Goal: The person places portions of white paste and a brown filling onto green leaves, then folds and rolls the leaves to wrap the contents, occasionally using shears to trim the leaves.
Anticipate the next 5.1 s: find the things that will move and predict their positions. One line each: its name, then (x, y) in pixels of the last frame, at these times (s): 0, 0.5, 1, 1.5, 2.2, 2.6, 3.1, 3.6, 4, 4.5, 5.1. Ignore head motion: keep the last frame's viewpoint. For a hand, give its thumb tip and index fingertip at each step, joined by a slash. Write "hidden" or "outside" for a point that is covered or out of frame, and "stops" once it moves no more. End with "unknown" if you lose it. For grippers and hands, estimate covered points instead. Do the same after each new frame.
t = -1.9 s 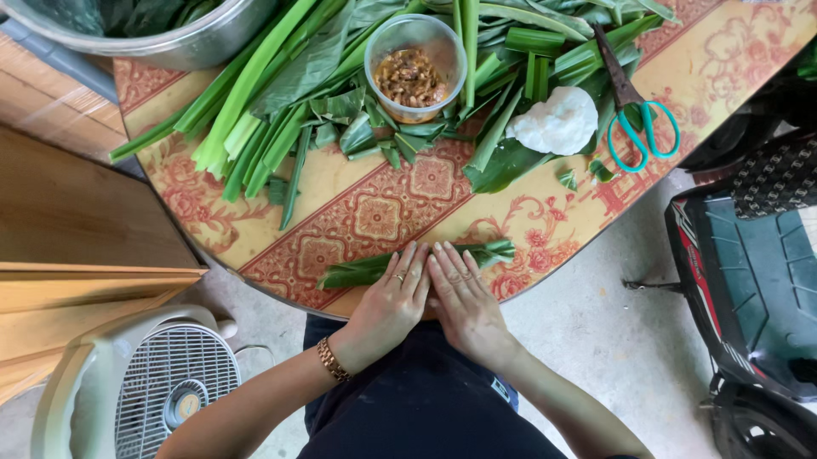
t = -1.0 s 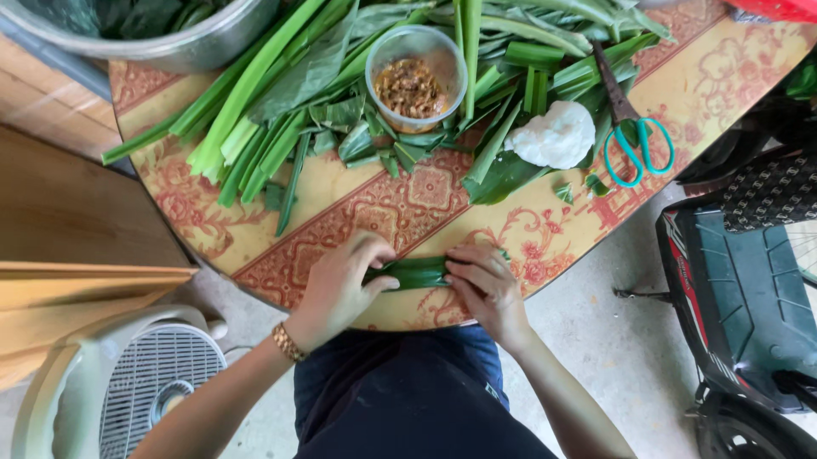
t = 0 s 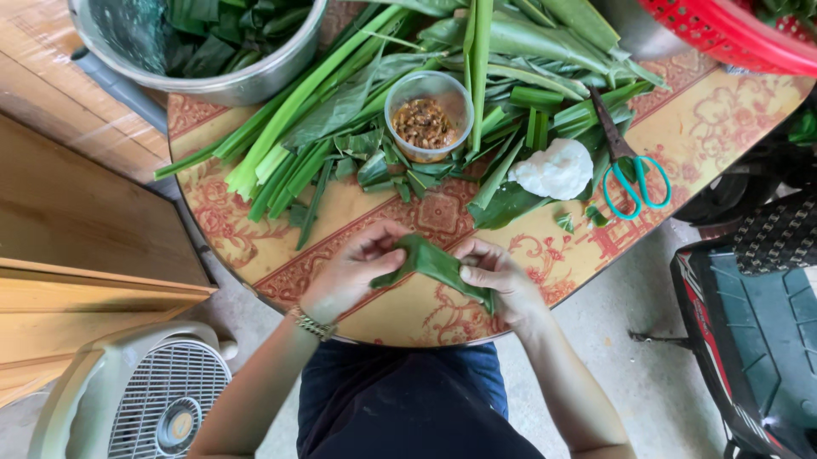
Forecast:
rolled green leaf packet: (431, 261) (437, 266) (433, 230) (463, 233) (440, 226) (431, 218) (382, 183) (372, 182) (376, 183) (371, 181) (364, 201)
teal-handled shears: (623, 158) (623, 158) (623, 158) (623, 158) (623, 158) (620, 155) (532, 249) (448, 239) (441, 235) (428, 239) (463, 246)
left hand: (402, 256)/(409, 241) (422, 259)/(420, 256) (415, 217)/(396, 205) (435, 248)/(428, 229) (430, 266)/(437, 233) (426, 256)/(429, 226) (382, 224)/(379, 205) (375, 228)/(359, 210) (378, 234)/(356, 219) (374, 223)/(342, 193) (359, 250)/(362, 201)
right hand: (462, 271)/(460, 259) (453, 267)/(437, 259) (461, 247)/(446, 223) (495, 214)/(488, 213) (630, 156)/(634, 150) (613, 179)/(638, 172) (512, 315)/(537, 201) (462, 304)/(475, 198) (462, 299)/(468, 192) (444, 269)/(452, 223) (482, 307)/(468, 221)

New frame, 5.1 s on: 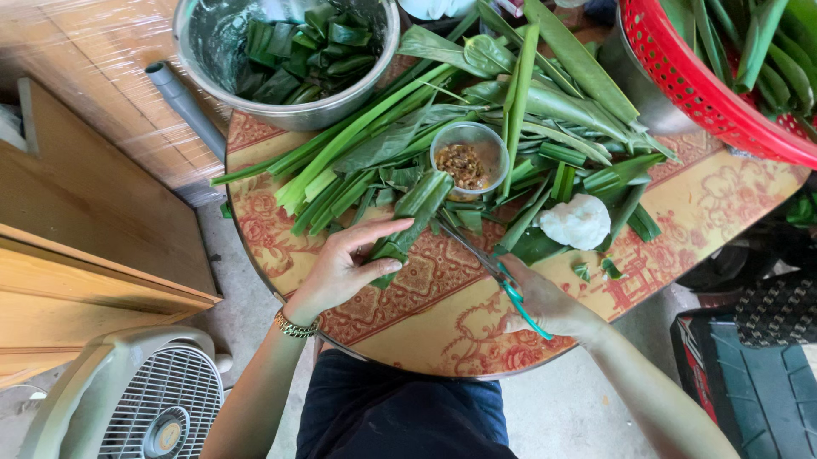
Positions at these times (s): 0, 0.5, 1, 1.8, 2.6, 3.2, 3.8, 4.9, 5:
rolled green leaf packet: (408, 224) (396, 231) (419, 256) (440, 276) (428, 256) (431, 264) (441, 275) (440, 262) (438, 265)
left hand: (397, 267)/(407, 224) (384, 277)/(397, 227) (404, 296)/(425, 249) (433, 307)/(431, 263) (421, 253)/(426, 224) (415, 254)/(428, 233) (418, 269)/(422, 256) (426, 273)/(428, 255) (425, 276)/(427, 261)
right hand: (503, 334)/(490, 256) (505, 349)/(478, 289) (478, 306)/(485, 283) (443, 275)/(446, 262) (422, 285)/(430, 250) (429, 298)/(440, 258) (450, 281)/(450, 263) (444, 259)/(442, 262) (444, 259)/(446, 261)

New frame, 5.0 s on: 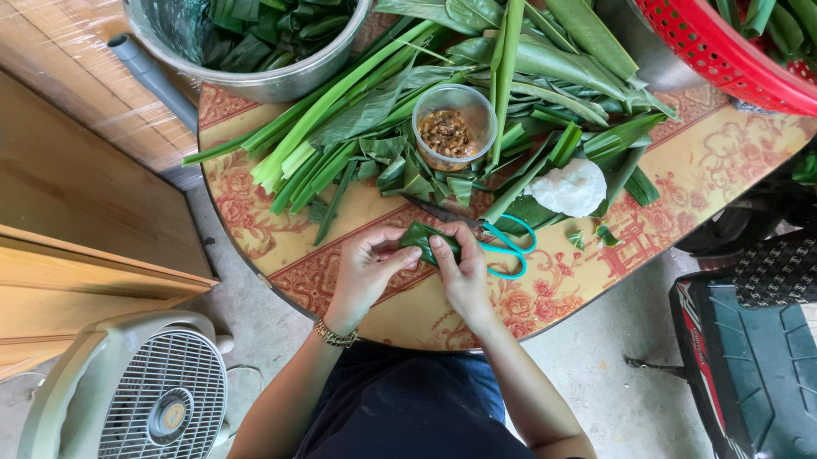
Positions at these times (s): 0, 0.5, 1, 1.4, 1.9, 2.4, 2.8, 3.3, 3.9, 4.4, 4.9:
rolled green leaf packet: (428, 242) (424, 257) (425, 250) (427, 246) (427, 239) (418, 251) (419, 233) (360, 161) (265, 47) hidden hidden
left hand: (415, 254)/(416, 238) (415, 240)/(410, 238) (425, 257)/(422, 239) (422, 250)/(411, 217) (430, 267)/(431, 248) (412, 253)/(416, 238) (409, 257)/(419, 239) (352, 172)/(347, 157) (265, 46)/(251, 33) (256, 23)/(241, 15) (454, 160)/(448, 151)
right hand: (434, 236)/(435, 238) (428, 243)/(431, 254) (433, 238)/(433, 246) (429, 230)/(437, 243) (445, 218)/(446, 227) (419, 232)/(417, 224) (425, 205)/(427, 205) (425, 188)/(413, 192) (409, 226)/(405, 229) (416, 218)/(411, 220) (575, 206)/(575, 202)

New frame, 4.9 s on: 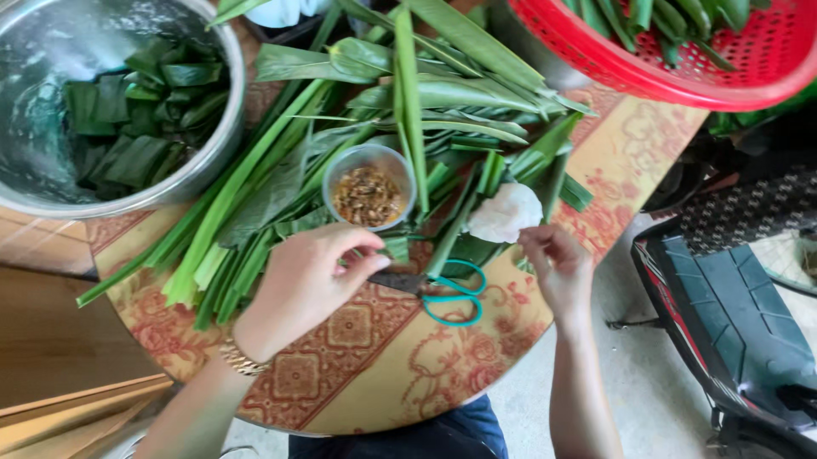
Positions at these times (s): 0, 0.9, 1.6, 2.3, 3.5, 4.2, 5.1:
long green wrapping leaf: (408, 105) (463, 119) (418, 340) (404, 331) (388, 334) stops
small piece of white paste: hidden hidden hidden hidden (483, 234) (491, 232) (451, 268)
left hand: (386, 261)/(378, 249) (474, 140)/(460, 123) (394, 341)/(376, 325) (434, 302)/(435, 294) (482, 249)/(475, 233) (475, 237)/(482, 220) (448, 262)/(453, 246)
right hand: (527, 241)/(526, 236) (513, 246)/(510, 237) (444, 339)/(445, 325) (527, 255)/(533, 239) (493, 241)/(495, 226) (488, 242)/(491, 232) (491, 258)/(490, 231)

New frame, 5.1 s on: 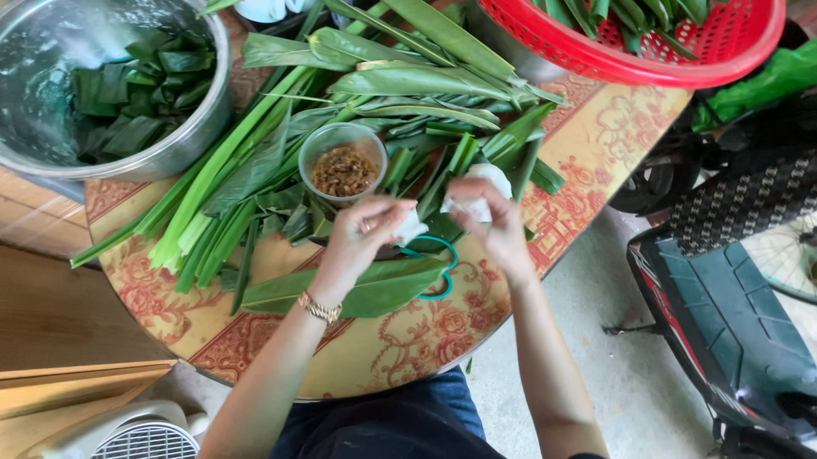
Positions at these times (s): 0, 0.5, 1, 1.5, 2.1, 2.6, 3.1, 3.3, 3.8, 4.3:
small piece of white paste: (408, 227) (373, 278) (355, 277) (360, 274) (350, 285) (342, 274) (348, 282) (349, 286) (345, 278) (342, 277)
left hand: (406, 220)/(412, 206) (381, 287)/(370, 269) (343, 273)/(353, 273) (322, 266)/(336, 251) (338, 308)/(331, 295) (341, 299)/(344, 286) (333, 308)/(334, 291) (339, 300)/(335, 288) (337, 295)/(333, 279) (335, 295)/(331, 279)
right hand: (448, 221)/(448, 194) (381, 277)/(386, 274) (365, 286)/(366, 281) (369, 274)/(369, 269) (354, 282)/(355, 262) (364, 304)/(348, 287) (383, 308)/(370, 290) (382, 284)/(371, 273) (356, 160)/(341, 148) (359, 161)/(352, 152)

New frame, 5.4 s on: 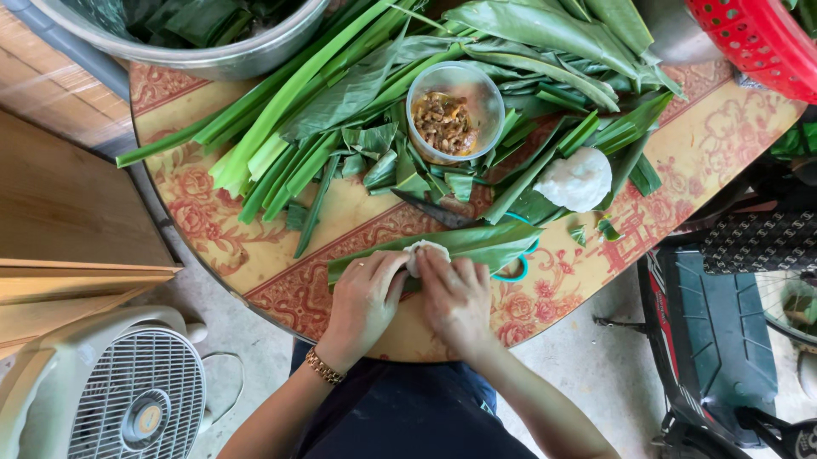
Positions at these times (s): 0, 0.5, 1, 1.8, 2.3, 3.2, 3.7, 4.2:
small piece of white paste: (426, 255) (425, 263) (427, 262) (427, 262) (425, 260) (426, 266) (424, 274) (432, 274)
left hand: (404, 275)/(407, 258) (404, 274)/(404, 264) (406, 275)/(412, 254) (400, 276)/(407, 247) (401, 273)/(406, 248) (405, 282)/(413, 256) (405, 285)/(412, 262) (408, 286)/(421, 266)
right hand: (429, 279)/(422, 251) (435, 293)/(436, 272) (445, 263)/(444, 254) (456, 127)/(449, 118) (449, 121)/(450, 117) (440, 275)/(439, 265) (437, 283)/(432, 269) (457, 281)/(462, 265)

